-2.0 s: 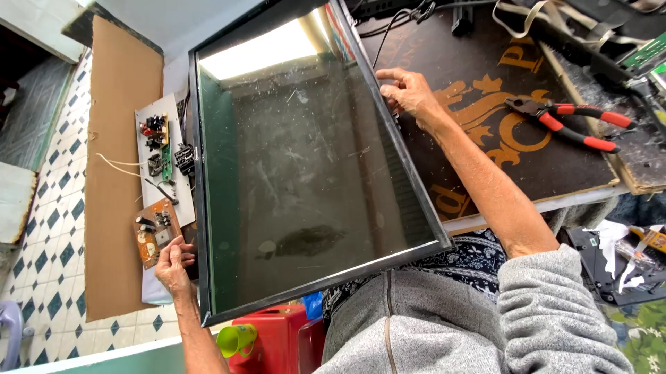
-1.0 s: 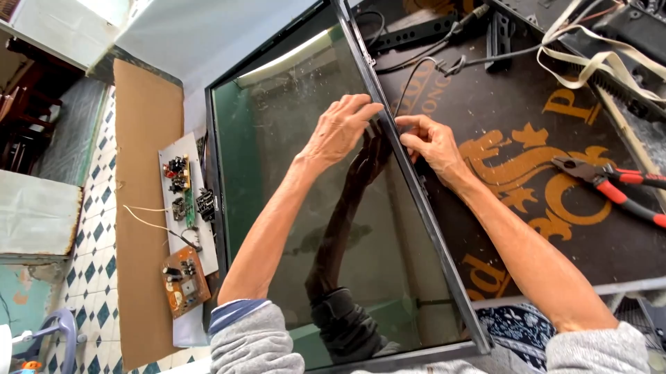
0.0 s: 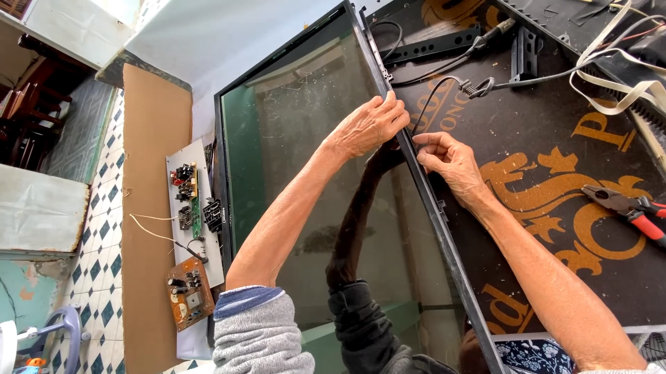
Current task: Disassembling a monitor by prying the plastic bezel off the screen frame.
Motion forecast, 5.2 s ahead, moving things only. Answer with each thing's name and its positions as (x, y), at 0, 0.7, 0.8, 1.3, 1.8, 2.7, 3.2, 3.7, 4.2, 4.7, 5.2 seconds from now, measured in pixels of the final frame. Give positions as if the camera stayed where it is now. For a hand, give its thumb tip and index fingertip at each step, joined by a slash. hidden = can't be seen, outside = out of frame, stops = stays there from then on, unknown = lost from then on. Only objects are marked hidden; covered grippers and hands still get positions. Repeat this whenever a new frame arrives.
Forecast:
left hand: (397, 115)/(399, 115) (397, 111)/(397, 111) (397, 111)/(399, 110) (386, 98)/(397, 102) (374, 67)/(387, 69) (381, 69)/(384, 69) (383, 68)/(387, 68) (386, 68)/(387, 69) (390, 69)/(388, 72) (382, 77)/(384, 76) (381, 75)/(382, 76)

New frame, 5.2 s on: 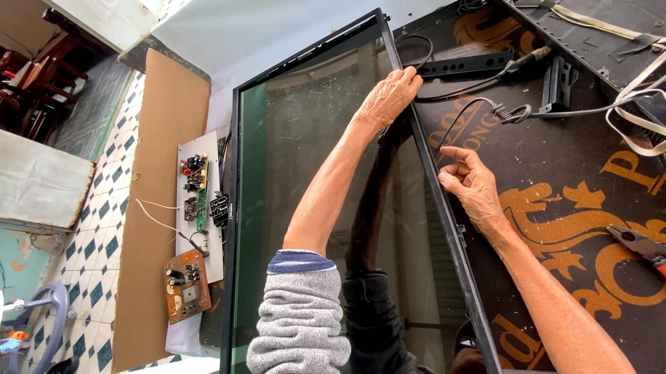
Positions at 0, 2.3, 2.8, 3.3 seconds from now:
flat monitor with black bezel: (343, 208) (362, 242) (367, 245) (369, 280)
left hand: (410, 87)/(411, 88) outside outside outside
right hand: (441, 174)/(446, 148) (460, 192)/(485, 200) (453, 193)/(465, 200) (532, 269)/(542, 288)

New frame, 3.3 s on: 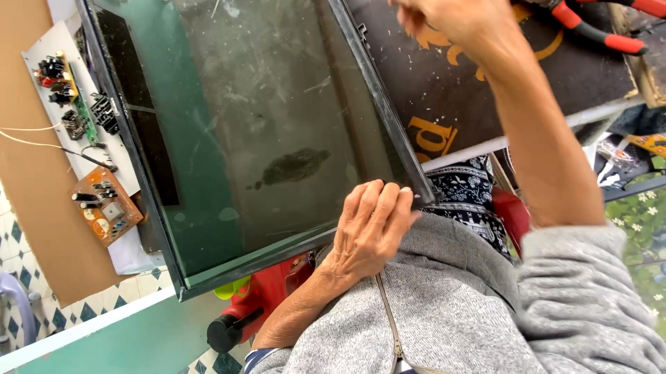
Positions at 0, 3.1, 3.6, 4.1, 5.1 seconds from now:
flat monitor with black bezel: (245, 88) (214, 131) (218, 111) (226, 107) (230, 110)
left hand: (421, 211)/(407, 192) (190, 287)/(182, 275) (176, 298)/(163, 278) (178, 300)/(164, 280) (395, 231)/(388, 212)
right hand: (405, 17)/(416, 37) (425, 194)/(425, 175) (430, 197)/(436, 183) (417, 201)/(422, 193) (427, 202)/(423, 194)

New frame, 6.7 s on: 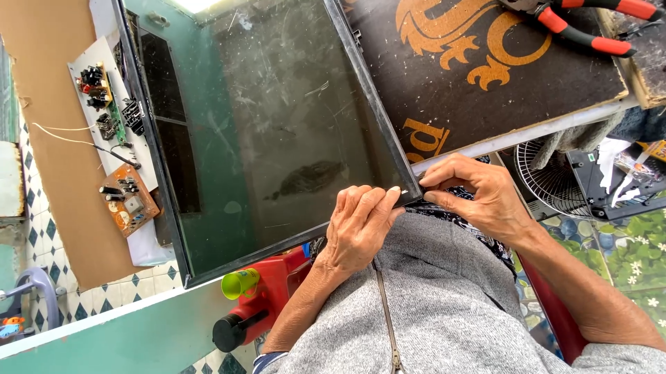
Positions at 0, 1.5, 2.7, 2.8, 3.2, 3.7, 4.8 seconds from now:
flat monitor with black bezel: (255, 91) (249, 93) (232, 109) (239, 106) (240, 104) (233, 106) (233, 107)
left hand: (400, 204)/(396, 191) (399, 203)/(397, 191) (404, 212)/(398, 198) (403, 212)/(398, 199) (402, 212)/(398, 199) (393, 232)/(380, 198) (196, 290)/(188, 285)
right hand: (424, 191)/(421, 183) (425, 190)/(424, 180) (374, 52)/(370, 31) (368, 49)/(360, 30) (363, 49)/(363, 31) (343, 33)/(353, 19) (343, 32)/(349, 28)

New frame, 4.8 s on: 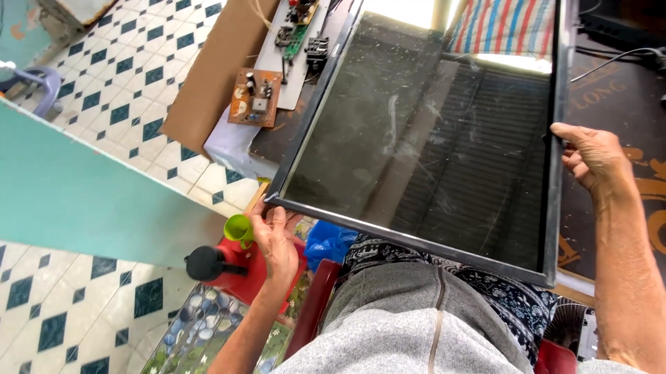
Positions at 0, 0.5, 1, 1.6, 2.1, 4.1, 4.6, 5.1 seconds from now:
flat monitor with black bezel: (442, 109) (438, 102) (434, 104) (435, 107) (430, 111) (401, 101) (400, 111) (399, 116)
left hand: (279, 210)/(266, 200) (272, 204)/(257, 198) (258, 175)/(245, 170) (252, 157)/(243, 147) (251, 151)/(240, 144) (251, 158)/(239, 150) (247, 152)/(235, 147) (241, 153)/(230, 146)
right hand: (551, 128)/(552, 129) (548, 134)/(554, 141) (538, 151)/(540, 162) (522, 169)/(528, 181) (518, 176)/(522, 187) outside outside (572, 138)/(568, 140)

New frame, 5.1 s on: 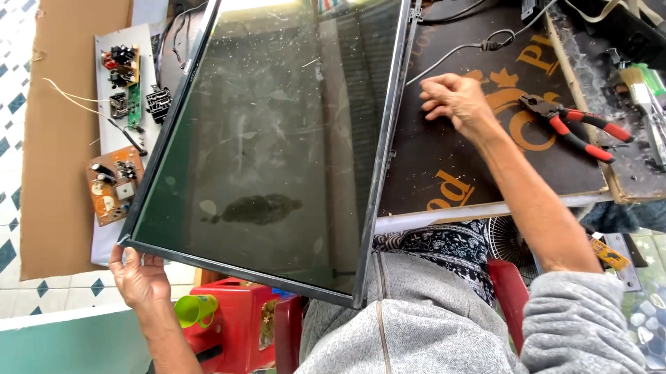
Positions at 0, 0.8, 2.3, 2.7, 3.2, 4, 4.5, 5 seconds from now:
flat monitor with black bezel: (281, 125) (284, 128) (294, 129) (291, 138) (289, 145) (293, 149) (293, 149) (294, 140)
grey knotted cable: (496, 42) (496, 42) (496, 42) (496, 42) (496, 42) (496, 42) (480, 69) (479, 67)
left hand: (133, 246)/(118, 244) (124, 246)/(112, 246) (130, 239)/(117, 238) (119, 236)/(106, 234) (112, 229)/(103, 226) (107, 257)/(96, 252) (336, 200)/(338, 180) (387, 170)/(379, 145)
right hand: (424, 84)/(424, 85) (389, 95)/(399, 99) (396, 111)/(404, 109) (387, 126)/(396, 124) (384, 140)/(394, 136) (462, 101)/(463, 108) (440, 79)/(453, 70) (436, 80)/(444, 72)

